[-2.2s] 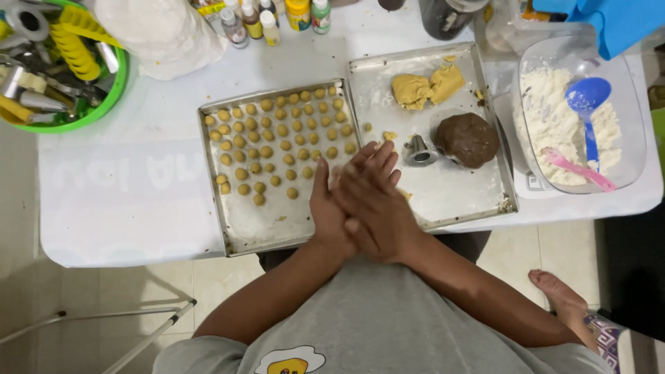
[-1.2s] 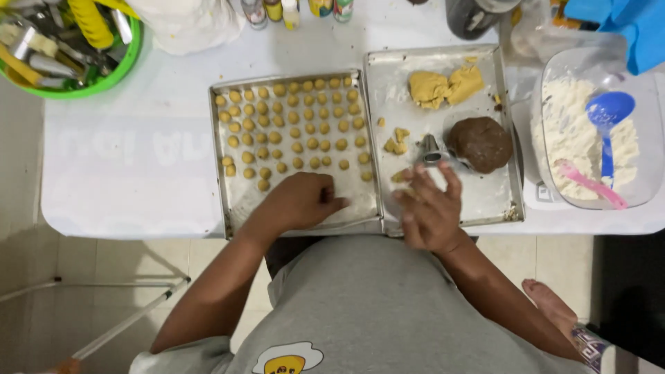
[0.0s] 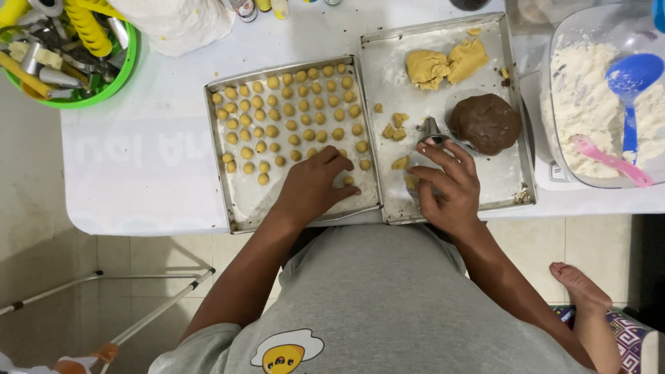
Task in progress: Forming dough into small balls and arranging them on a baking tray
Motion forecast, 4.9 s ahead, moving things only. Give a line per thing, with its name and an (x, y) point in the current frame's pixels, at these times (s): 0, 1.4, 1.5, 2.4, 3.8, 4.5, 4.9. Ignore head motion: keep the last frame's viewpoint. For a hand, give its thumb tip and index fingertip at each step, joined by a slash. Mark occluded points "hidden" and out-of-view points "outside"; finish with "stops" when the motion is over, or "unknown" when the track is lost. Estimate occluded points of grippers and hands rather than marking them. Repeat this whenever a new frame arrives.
small yellow dough ball: (410, 183) (410, 183) (410, 179) (415, 189) hidden hidden (336, 160)
left hand: (356, 192)/(350, 169) (366, 176)/(365, 168) (362, 174)/(364, 165) (371, 179)/(378, 172) (297, 100)/(365, 68) (297, 114)/(355, 84) (287, 104)/(344, 79)
right hand: (427, 172)/(410, 174) (426, 179)/(426, 161) (413, 185)/(411, 168) (420, 189)/(415, 172) (349, 224)/(327, 181) (350, 208)/(332, 169) (350, 208)/(328, 174)

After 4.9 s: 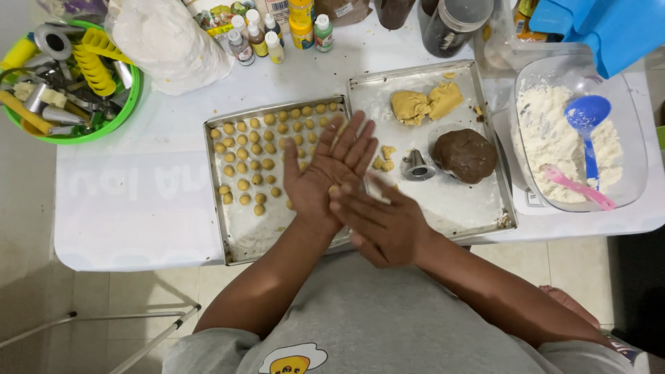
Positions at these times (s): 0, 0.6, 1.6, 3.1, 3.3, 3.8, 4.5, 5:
small yellow dough ball: (335, 191) (302, 211) (323, 201) hidden hidden (322, 200) stops
small yellow dough ball: (390, 189) (390, 189) (390, 189) (468, 202) (450, 204) (395, 211) (391, 205) hidden
left hand: (288, 140)/(340, 118) (306, 222)/(322, 199) (325, 204)/(325, 196) (329, 198)/(328, 193) (332, 200)/(332, 198) (385, 227)/(390, 204) (384, 204)/(380, 170) (300, 159)/(355, 134)
right hand: (349, 236)/(328, 204) (422, 198)/(409, 193) (428, 194)/(408, 192) (472, 206)/(471, 198) (452, 219)/(447, 212) (400, 213)/(395, 202) (387, 209)/(388, 192) (336, 265)/(314, 232)

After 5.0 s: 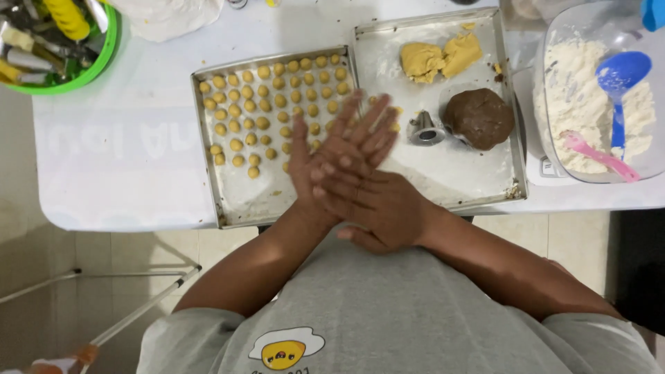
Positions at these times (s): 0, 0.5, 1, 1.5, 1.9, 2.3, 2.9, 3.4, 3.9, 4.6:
small yellow dough ball: (393, 126) (393, 126) (393, 126) (393, 126) (393, 126) (393, 126) (393, 126) (390, 127) (425, 155) (470, 191)
left hand: (297, 114)/(360, 86) (269, 109)/(341, 73) (306, 112)/(376, 90) (288, 182)/(300, 170) (331, 184)/(327, 160) (404, 340)/(403, 300) (341, 222)/(357, 195) (293, 208)/(313, 185) (297, 200)/(311, 185) (325, 216)/(336, 205)
right hand: (334, 232)/(311, 195) (362, 200)/(343, 172) (356, 219)/(336, 168) (413, 187)/(401, 174) (434, 170)/(420, 140) (451, 294)/(359, 180) (501, 111)/(478, 103) (393, 133)/(394, 123) (452, 134)/(453, 135) (479, 191)/(478, 191)

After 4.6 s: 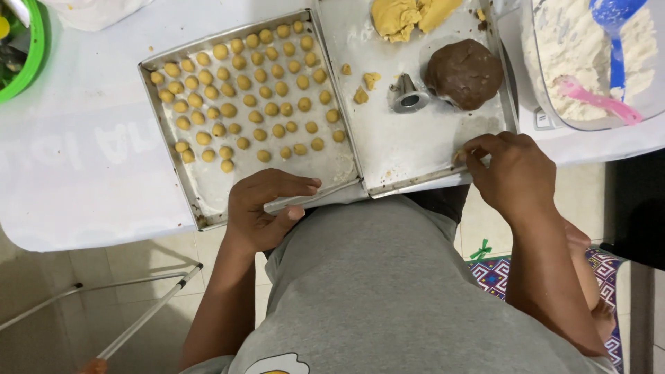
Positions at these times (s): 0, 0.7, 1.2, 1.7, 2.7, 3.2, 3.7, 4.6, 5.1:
small yellow dough ball: (460, 156) (465, 152) (366, 160) (362, 157) (352, 150) (348, 142) hidden hidden hidden
left hand: (302, 206)/(313, 192) (259, 187)/(271, 189) (286, 171)/(291, 173) (289, 159)/(296, 162) (356, 164)/(355, 150) (301, 128)/(301, 79) (226, 125)/(289, 71) (210, 130)/(265, 78) (254, 119)/(320, 87)
right hand: (469, 154)/(469, 154) (458, 155)/(471, 150) (376, 169)/(366, 157) (329, 170)/(348, 176) (362, 156)/(351, 150) (353, 159)/(341, 135) (340, 192)/(311, 153) (308, 234)/(267, 199) (311, 174)/(293, 149)

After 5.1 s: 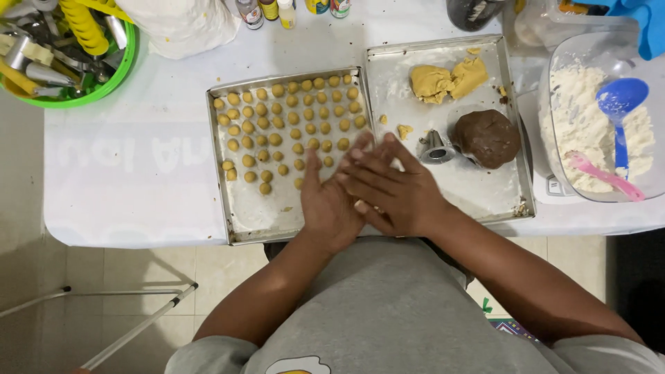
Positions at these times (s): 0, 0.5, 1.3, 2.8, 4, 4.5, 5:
small yellow dough ball: hidden hidden (239, 195) (259, 191) hidden (247, 191) (247, 191)
small yellow dough ball: (404, 131) (404, 131) (404, 131) (402, 130) hidden hidden (384, 115)
left hand: (307, 149)/(369, 131) (383, 202)/(394, 202) (237, 201)/(237, 187) (263, 192)/(269, 181) (283, 203)/(284, 185) (283, 203)/(285, 188) (337, 197)/(343, 184)
right hand: (353, 204)/(340, 180) (378, 207)/(386, 201) (424, 181)/(410, 180) (413, 131)/(404, 122) (450, 24)/(464, 33) (411, 56)/(410, 54) (387, 113)/(379, 99)

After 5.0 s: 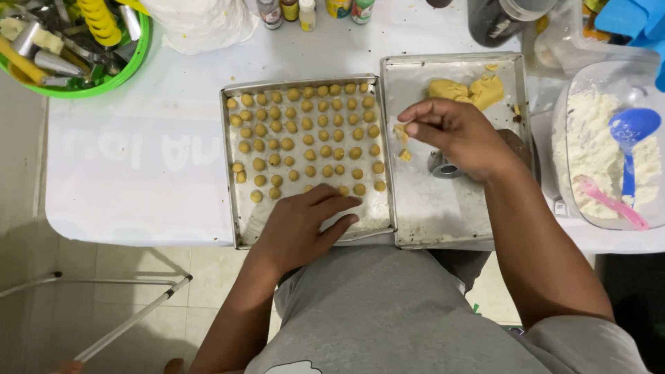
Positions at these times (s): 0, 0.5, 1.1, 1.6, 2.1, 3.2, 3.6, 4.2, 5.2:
small yellow dough ball: (402, 131) (442, 183) (448, 208) hidden hidden hidden hidden hidden (436, 198)
left hand: (353, 212)/(360, 200) (437, 194)/(448, 183) (449, 206)/(456, 198) (442, 210)/(453, 202) (371, 142)/(425, 124) (378, 138)/(437, 127) (367, 134)/(435, 123) (332, 141)/(393, 119) (425, 181)/(436, 173)
right hand: (407, 131)/(400, 116) (446, 181)/(429, 167) (443, 210)/(434, 199) (442, 203)/(432, 201) (406, 213)/(406, 193) (392, 228)/(380, 170) (396, 223)/(378, 177) (402, 243)/(389, 210) (422, 202)/(437, 190)

